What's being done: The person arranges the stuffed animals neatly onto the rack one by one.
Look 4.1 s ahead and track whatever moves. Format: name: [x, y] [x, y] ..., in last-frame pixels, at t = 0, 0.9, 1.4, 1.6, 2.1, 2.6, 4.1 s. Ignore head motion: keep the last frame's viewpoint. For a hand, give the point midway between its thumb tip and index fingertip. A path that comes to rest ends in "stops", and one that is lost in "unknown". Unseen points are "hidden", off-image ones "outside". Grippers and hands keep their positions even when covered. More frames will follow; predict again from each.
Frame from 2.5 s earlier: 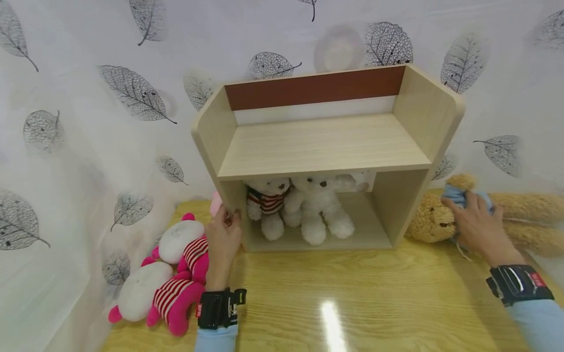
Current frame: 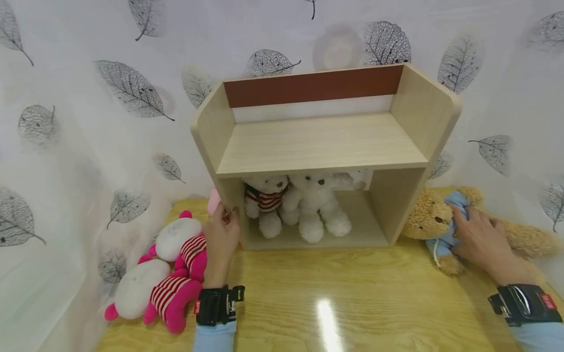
brown teddy bear in blue hoodie: [459, 229] [467, 230] [451, 238] [440, 241] [409, 247] [369, 231] [353, 199]
right hand: [453, 226] [462, 231] [443, 243] [434, 248] [409, 251] [371, 230] [360, 184]

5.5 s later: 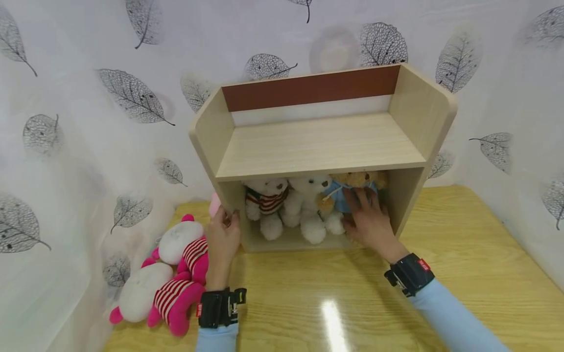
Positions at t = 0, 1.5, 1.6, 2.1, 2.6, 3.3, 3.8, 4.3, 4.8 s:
pink and white panda plush with yellow glasses: [157, 297] [157, 297] [157, 297] [157, 297] [149, 291] [157, 284] [168, 279] [187, 280] [245, 273]
left hand: [235, 207] [236, 213] [234, 215] [214, 240] [194, 284] [183, 277] [149, 263] [160, 262] [211, 258]
right hand: [344, 206] [354, 222] [362, 222] [407, 211] [411, 203] stops

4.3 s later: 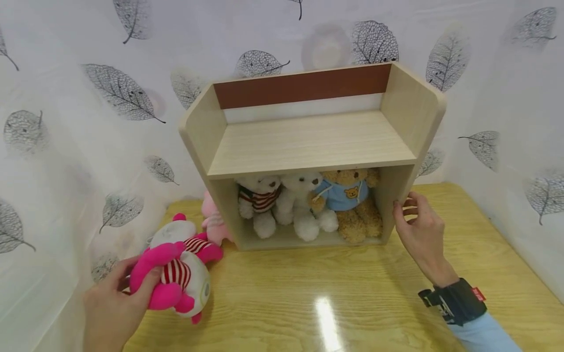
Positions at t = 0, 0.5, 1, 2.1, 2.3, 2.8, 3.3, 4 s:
pink and white panda plush with yellow glasses: [179, 280] [238, 271] [244, 272] [237, 275] [236, 275] [237, 274] [237, 275] [247, 274]
left hand: [152, 262] [204, 258] [212, 263] [224, 281] [224, 280] [227, 286] [228, 286] [234, 284]

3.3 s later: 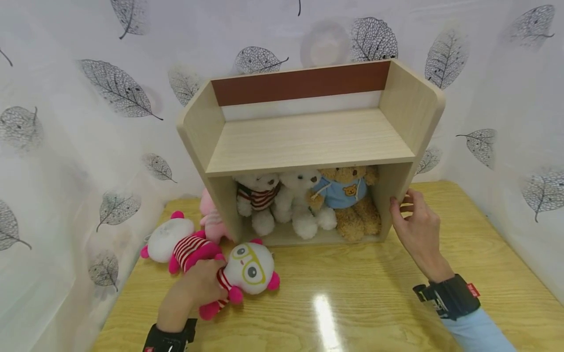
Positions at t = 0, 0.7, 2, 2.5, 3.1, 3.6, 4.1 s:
pink and white panda plush with yellow glasses: [236, 273] [245, 272] [324, 263] [340, 246] [354, 218] [374, 189] [374, 152]
left hand: [227, 283] [232, 282] [302, 267] [316, 249] [329, 230] [347, 208] [351, 179]
right hand: [398, 197] [398, 198] [395, 203] [396, 203] [397, 207] [398, 209] [397, 203]

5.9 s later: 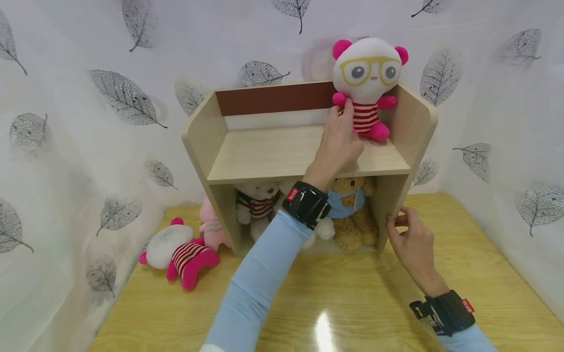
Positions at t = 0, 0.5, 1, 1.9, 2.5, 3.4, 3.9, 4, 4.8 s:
left hand: [351, 114] [356, 126] [385, 165] [389, 254] [318, 248] [249, 263] [207, 263] [204, 264] [167, 248]

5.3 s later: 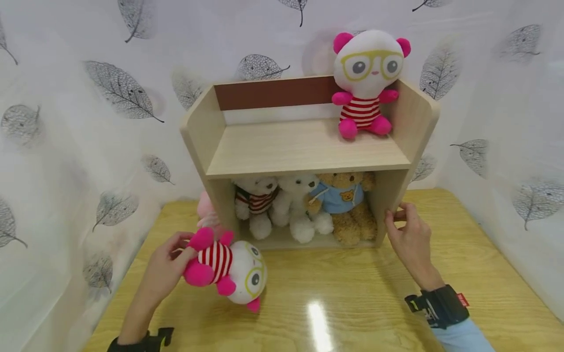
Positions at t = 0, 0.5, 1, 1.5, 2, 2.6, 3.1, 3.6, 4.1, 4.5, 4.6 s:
pink and white panda plush with yellow glasses: [230, 267] [286, 267] [282, 267] [280, 268] [280, 268] [280, 268] [288, 267] [305, 260] [319, 209] [296, 127] [293, 121]
left hand: [199, 241] [254, 253] [267, 265] [269, 272] [268, 275] [271, 272] [274, 273] [289, 260] [300, 225] [289, 157] [288, 149]

